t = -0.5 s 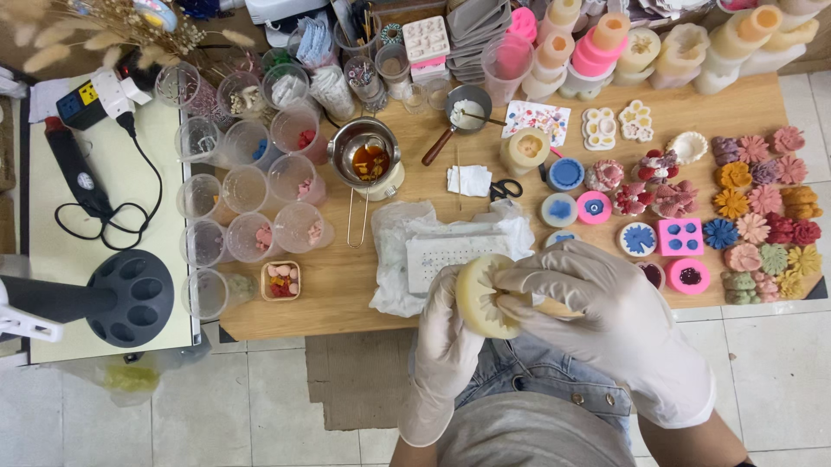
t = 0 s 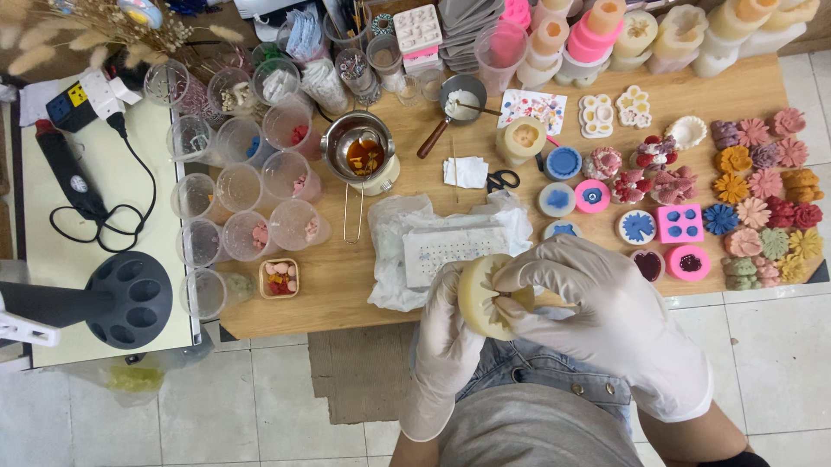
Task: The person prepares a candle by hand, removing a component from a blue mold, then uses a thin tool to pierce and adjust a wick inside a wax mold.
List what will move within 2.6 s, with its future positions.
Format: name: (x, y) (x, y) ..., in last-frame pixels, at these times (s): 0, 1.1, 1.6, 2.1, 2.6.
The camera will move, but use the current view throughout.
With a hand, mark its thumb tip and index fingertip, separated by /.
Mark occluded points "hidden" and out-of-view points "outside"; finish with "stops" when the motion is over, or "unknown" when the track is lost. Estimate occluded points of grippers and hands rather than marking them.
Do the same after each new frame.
pale yellow silicone flower mold with wick: (493, 296) (496, 295) (495, 282) (451, 264) (442, 254)
left hand: (489, 303)/(491, 271) (490, 304)/(490, 271) (467, 293)/(480, 265) (438, 272)/(446, 275) (421, 263)/(412, 276)
right hand: (507, 321)/(511, 282) (509, 334)/(510, 278) (496, 331)/(502, 251) (454, 290)/(454, 240) (448, 280)/(446, 234)

